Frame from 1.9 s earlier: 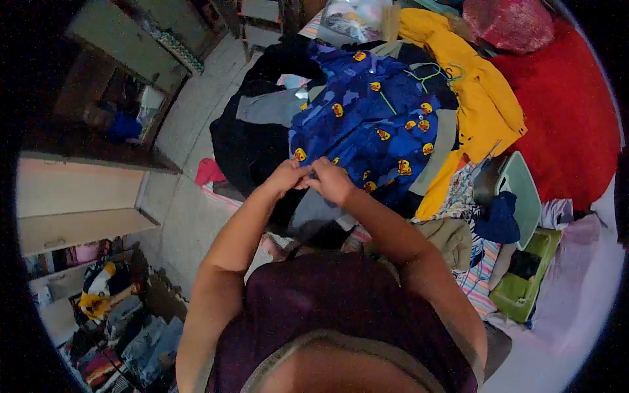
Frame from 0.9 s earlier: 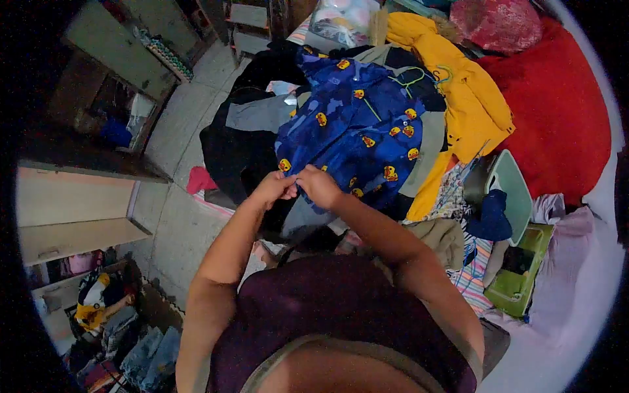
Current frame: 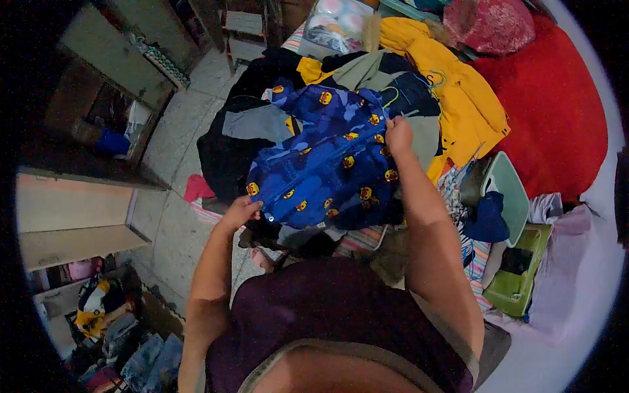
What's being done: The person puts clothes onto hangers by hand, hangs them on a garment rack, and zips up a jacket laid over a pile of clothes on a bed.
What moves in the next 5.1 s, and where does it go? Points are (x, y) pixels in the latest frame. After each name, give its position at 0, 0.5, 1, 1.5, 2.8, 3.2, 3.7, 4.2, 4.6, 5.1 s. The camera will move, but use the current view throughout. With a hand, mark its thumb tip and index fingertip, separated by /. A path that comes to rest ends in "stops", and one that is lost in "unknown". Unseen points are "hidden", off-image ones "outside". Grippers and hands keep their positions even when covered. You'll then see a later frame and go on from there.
blue duck-print jacket: (324, 157) (326, 161) (308, 164) (175, 276) (170, 370) (161, 362) (162, 355) stops
lime green hanger: (383, 104) (375, 112) (345, 95) (173, 240) (151, 381) (143, 375) (143, 372) (147, 376) (145, 373) (142, 372)
left hand: (261, 203)/(259, 210) (249, 227)/(250, 228) (255, 216)/(254, 213) (152, 288)/(137, 276) (166, 386)/(166, 384) (158, 371)/(158, 372) (160, 365)/(154, 363) (169, 368)/(164, 370) (168, 366)/(165, 366) (164, 367)/(159, 367)
right hand: (388, 120)/(394, 125) (384, 154)/(393, 150) (368, 151)/(374, 147) (225, 257)/(215, 251) (156, 351)/(151, 346) (146, 344)/(141, 338) (146, 339)/(141, 333) (147, 342)/(142, 335) (146, 338)/(142, 331) (145, 334)/(141, 328)

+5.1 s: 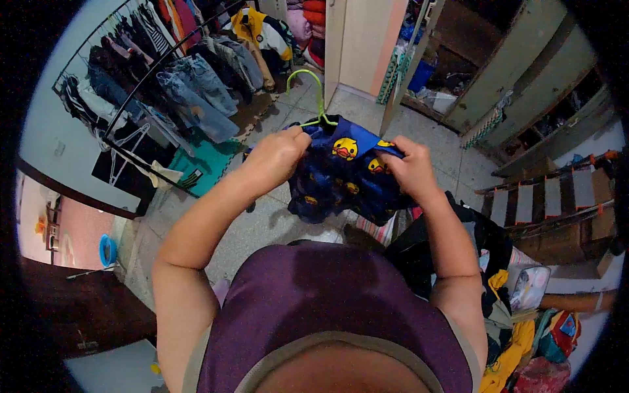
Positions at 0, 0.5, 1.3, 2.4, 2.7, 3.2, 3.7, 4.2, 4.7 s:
blue duck-print jacket: (342, 172) (340, 158) (327, 144) (274, 80) (263, 43) (310, 38) (315, 49) (325, 54) (327, 57)
lime green hanger: (321, 115) (353, 103) (302, 79) (305, 10) outside outside outside outside outside
left hand: (301, 153)/(302, 143) (286, 133)/(287, 126) (271, 102)/(268, 100) (206, 72)/(205, 67) (249, 125)/(251, 122) (271, 91)/(273, 89) (249, 87)/(256, 83) (254, 91)/(256, 89) (250, 92)/(253, 92)
right hand: (382, 156)/(390, 152) (410, 148)/(412, 145) (412, 137)/(417, 137) (269, 11)/(270, 19) outside outside outside outside outside

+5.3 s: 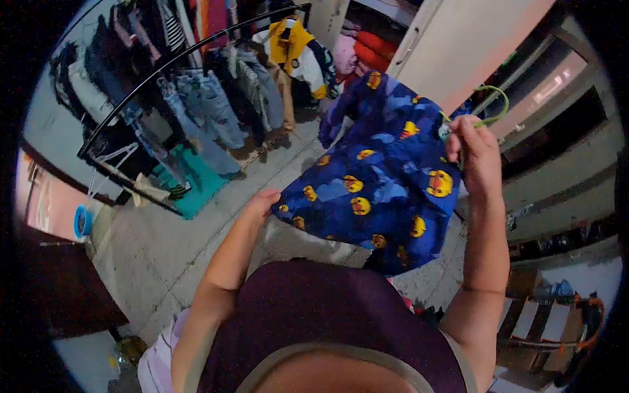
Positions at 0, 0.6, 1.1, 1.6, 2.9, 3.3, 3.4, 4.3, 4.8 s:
blue duck-print jacket: (378, 177) (363, 164) (354, 107) (325, 78) (296, 69) stops
lime green hanger: (470, 123) (428, 91) (377, 41) (332, 28) (293, 27) hidden hidden hidden hidden
left hand: (280, 194)/(284, 191) (262, 192)/(263, 192) (205, 200)/(205, 203) (198, 195)/(198, 198) (224, 162)/(223, 165) (252, 166)/(250, 168) (260, 170)/(258, 171) (331, 296)/(328, 295) (355, 307)/(354, 307)
right hand: (466, 117)/(452, 125) (394, 84)/(388, 91) (358, 33)/(356, 42) (322, 25)/(320, 28) (361, 169)/(363, 171) (315, 297)/(318, 297) (304, 302)/(307, 303) (295, 384)/(293, 385) (294, 383)/(291, 380)

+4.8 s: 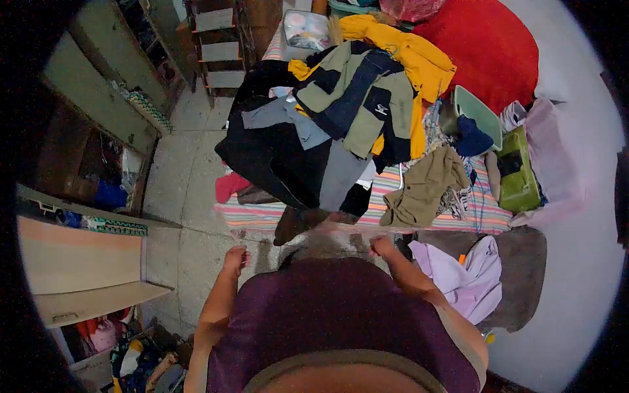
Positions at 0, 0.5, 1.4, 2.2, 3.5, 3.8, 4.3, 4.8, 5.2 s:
olive and navy jacket: (359, 98) (359, 98) (358, 87) (357, 84) (377, 82) (376, 83) (375, 81) (376, 85) (368, 92)
left hand: (245, 250)/(247, 250) (274, 219)/(276, 218) (314, 102)/(315, 104) (323, 103)/(320, 105) (365, 108)/(362, 111) (365, 110)/(361, 113) (355, 117)/(355, 120) (352, 125)/(351, 128) (337, 135)/(338, 138)
right hand: (370, 243)/(369, 246) (357, 164)/(357, 167) (353, 142)/(349, 141) (360, 126)/(358, 126) (372, 117)/(372, 120) (370, 117)/(369, 120) (370, 112)/(368, 103) (360, 123)/(362, 121) (379, 86)/(380, 88)

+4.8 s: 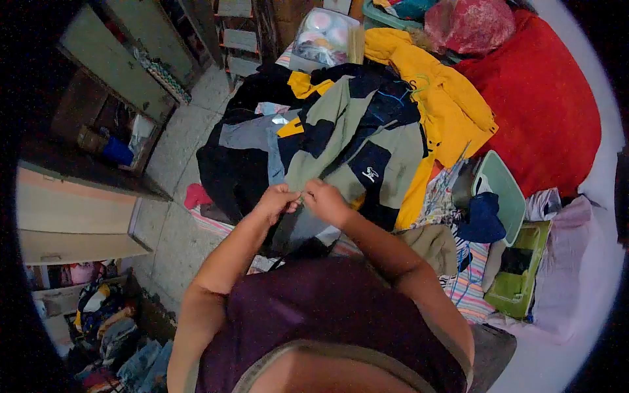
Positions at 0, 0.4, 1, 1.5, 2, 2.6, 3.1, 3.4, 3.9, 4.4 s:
olive and navy jacket: (354, 142) (345, 147) (333, 163) (319, 156) (206, 172) (108, 250) (88, 302) (91, 321) (106, 334) (88, 308)
blue hanger: (401, 96) (396, 100) (390, 117) (349, 103) (249, 79) (90, 177) (59, 265) (65, 306) (90, 320) (74, 299)
left hand: (299, 193)/(296, 196) (277, 201)/(277, 203) (248, 222)/(248, 225) (238, 217)/(237, 216) (158, 220)/(149, 210) (82, 255)/(73, 239) (69, 306)/(55, 295) (80, 330)/(77, 328) (101, 344)/(97, 343) (84, 315)/(82, 316)
right hand: (307, 195)/(310, 193) (360, 143)/(362, 146) (395, 141)/(406, 140) (369, 138)/(374, 133) (261, 121)/(265, 114) (95, 196)/(96, 183) (66, 259)/(65, 250) (72, 289)/(67, 282) (97, 304)/(95, 299) (79, 279)/(80, 282)

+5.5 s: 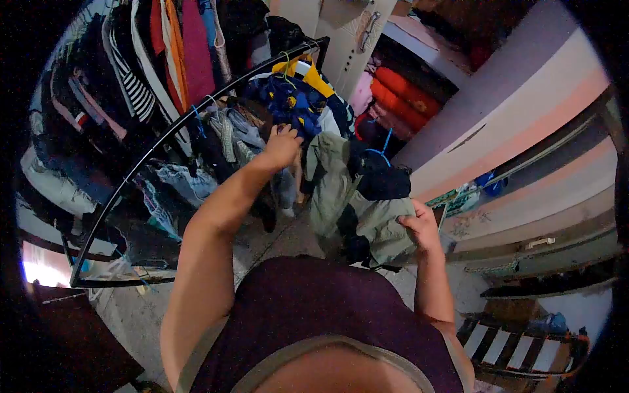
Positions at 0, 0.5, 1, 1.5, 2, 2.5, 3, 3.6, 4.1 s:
olive and navy jacket: (359, 201) (344, 162) (297, 121) (280, 125) (274, 140) (275, 149) (275, 149) (275, 149) hidden
blue hanger: (382, 151) (347, 104) (296, 66) (270, 78) (255, 90) (255, 90) hidden hidden hidden
left hand: (294, 149)/(299, 140) (269, 157)/(268, 155) (262, 165)/(264, 162) (263, 163)/(264, 162) (267, 164)/(267, 165) (267, 180)/(272, 173) (285, 241)/(290, 235) (323, 281)/(325, 277) (338, 341)/(338, 338)
right hand: (402, 220)/(398, 207) (380, 159)/(374, 150) (327, 109)/(321, 103) (287, 120)/(284, 118) (279, 152)/(277, 146) (268, 141)/(274, 131) (365, 296)/(367, 295) (356, 337)/(357, 337) outside

